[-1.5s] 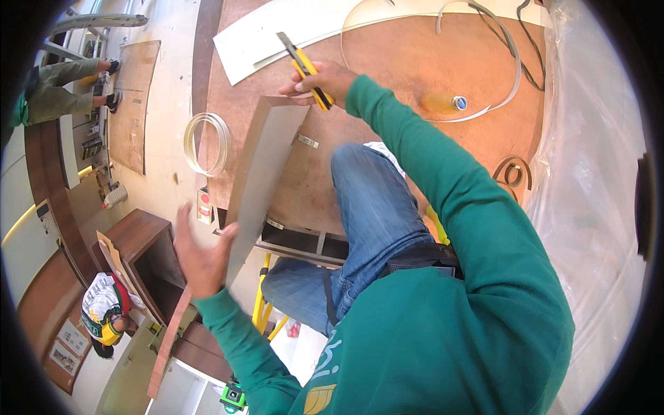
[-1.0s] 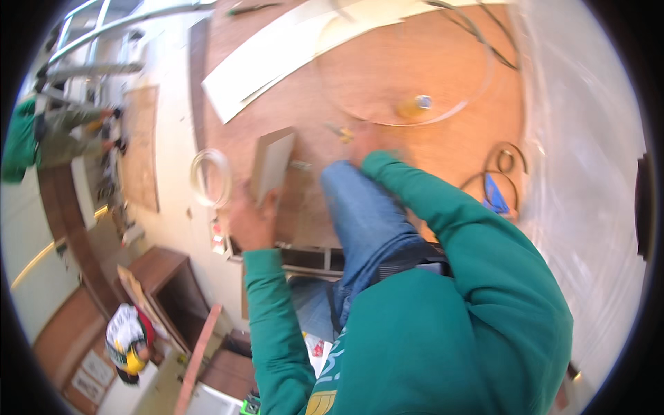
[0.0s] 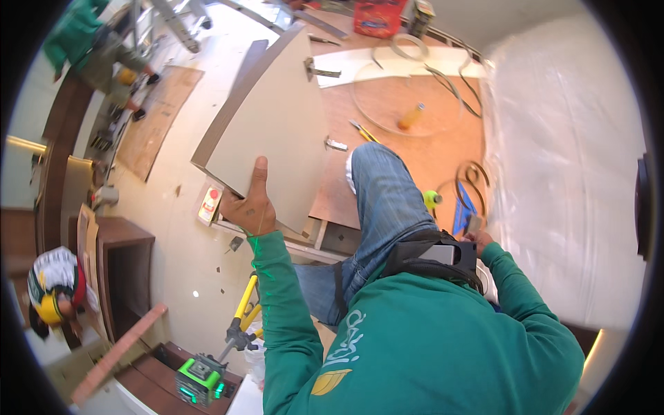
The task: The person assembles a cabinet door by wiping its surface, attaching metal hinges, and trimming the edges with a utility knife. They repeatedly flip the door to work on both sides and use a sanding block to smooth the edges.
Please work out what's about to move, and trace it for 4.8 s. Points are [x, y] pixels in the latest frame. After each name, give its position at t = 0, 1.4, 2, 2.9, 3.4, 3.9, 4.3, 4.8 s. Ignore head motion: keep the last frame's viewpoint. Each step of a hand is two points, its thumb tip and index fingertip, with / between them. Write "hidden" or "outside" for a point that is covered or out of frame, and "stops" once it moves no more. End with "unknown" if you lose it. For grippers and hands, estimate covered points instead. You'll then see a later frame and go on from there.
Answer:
beige cabinet door with brown edging: [275, 130] [328, 139] [347, 211] [332, 181] [369, 180] [396, 160] [406, 149] [400, 135]
dark sanding block: [473, 225] [473, 225] [473, 225] [471, 220] [471, 214] [514, 204] [533, 182] [447, 177]
left hand: [259, 157]/[245, 157] [304, 145]/[277, 138] [328, 241]/[308, 232] [298, 218]/[285, 202] [350, 193]/[326, 180] [385, 156]/[354, 134] [404, 151]/[383, 127] [400, 136]/[377, 119]
right hand: [461, 240]/[464, 244] [406, 305]/[424, 294] [461, 313]/[464, 306] [463, 221]/[473, 214] [463, 221]/[472, 220] [516, 200]/[520, 198] [542, 182]/[536, 164] [445, 184]/[455, 144]

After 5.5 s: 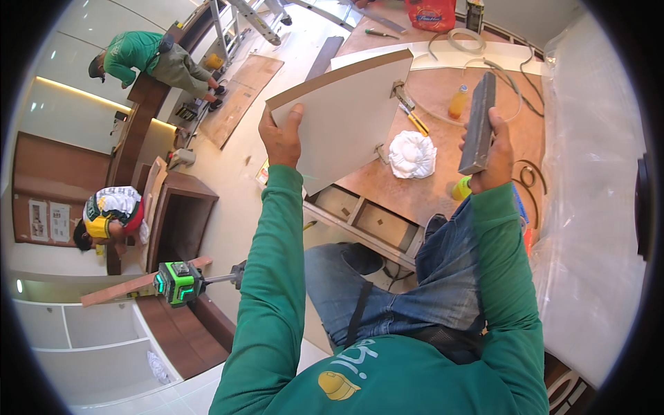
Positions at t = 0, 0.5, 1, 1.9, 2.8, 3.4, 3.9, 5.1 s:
beige cabinet door with brown edging: [342, 119] [340, 116] [403, 83] [423, 103] [401, 101] [393, 95] [374, 102] [411, 82]
dark sanding block: [478, 122] [481, 119] [437, 129] [443, 48] [432, 122] [428, 82] [372, 57] [360, 107]
left hand: [298, 106]/[291, 99] [299, 96]/[289, 93] [405, 80]/[392, 75] [436, 105]/[427, 90] [415, 102]/[407, 85] [404, 98]/[393, 87] [386, 104]/[380, 89] [363, 115]/[359, 107]
right hand: [493, 111]/[475, 113] [495, 107]/[476, 109] [438, 141]/[452, 97] [437, 53]/[452, 27] [427, 127]/[444, 82] [416, 91]/[435, 51] [368, 71]/[387, 32] [356, 136]/[370, 86]

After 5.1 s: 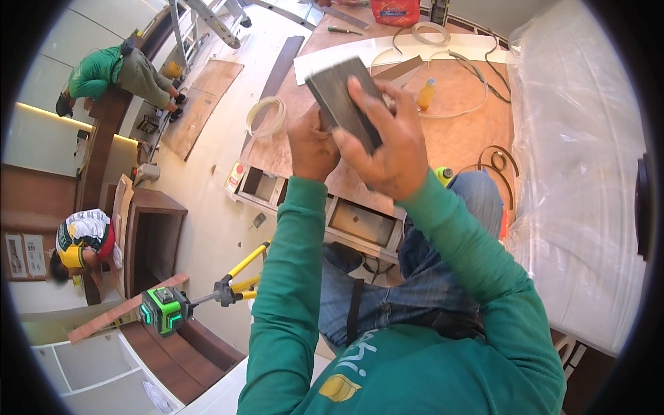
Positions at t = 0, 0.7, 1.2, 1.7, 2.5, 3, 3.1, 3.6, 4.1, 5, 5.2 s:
beige cabinet door with brown edging: [392, 79] [403, 74] [381, 86] [343, 120] [339, 135] [313, 145] [315, 146] [316, 154] [304, 131] [329, 115] [329, 114]
dark sanding block: [347, 107] [332, 86] [363, 138] [376, 121] [355, 63] [312, 71] [312, 73] [303, 78] [311, 90] [353, 79] [353, 79]
left hand: [344, 115]/[338, 106] [345, 117]/[335, 105] [350, 120]/[340, 104] [350, 121]/[340, 107] [311, 125]/[306, 118] [230, 129]/[262, 121] [213, 132]/[245, 120] [263, 163]/[278, 152] [251, 119]/[240, 116] [257, 102]/[276, 100] [262, 100]/[277, 95]
right hand: [342, 137]/[355, 84] [328, 108]/[343, 58] [360, 170]/[373, 114] [363, 139]/[378, 80] [367, 38]/[333, 48] [316, 58]/[318, 45] [315, 57]/[319, 43] [308, 52]/[303, 51] [313, 83]/[307, 48] [348, 80]/[356, 35] [348, 81]/[358, 36]

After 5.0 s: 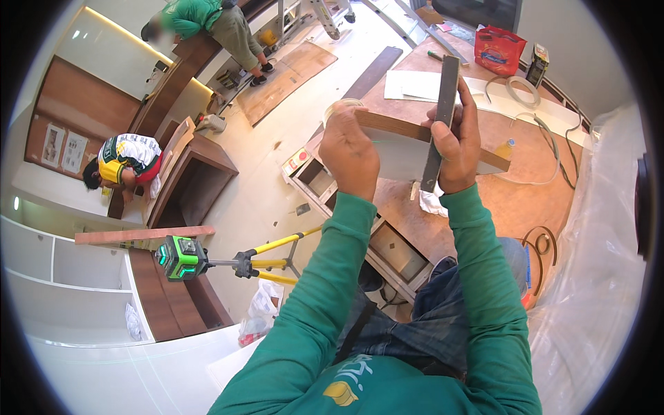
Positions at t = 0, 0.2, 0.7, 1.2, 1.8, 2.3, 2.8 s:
left hand: [344, 110]/[362, 113] [349, 110]/[364, 108] [339, 110]/[355, 106] [358, 111]/[352, 105] [353, 106]/[349, 99] [358, 103]/[355, 96] [359, 99]/[355, 96]
right hand: [437, 124]/[456, 78] [437, 125]/[459, 80] [435, 125]/[459, 80] [441, 123]/[463, 79] [422, 130]/[463, 83] [423, 129]/[465, 83] [419, 124]/[467, 81]

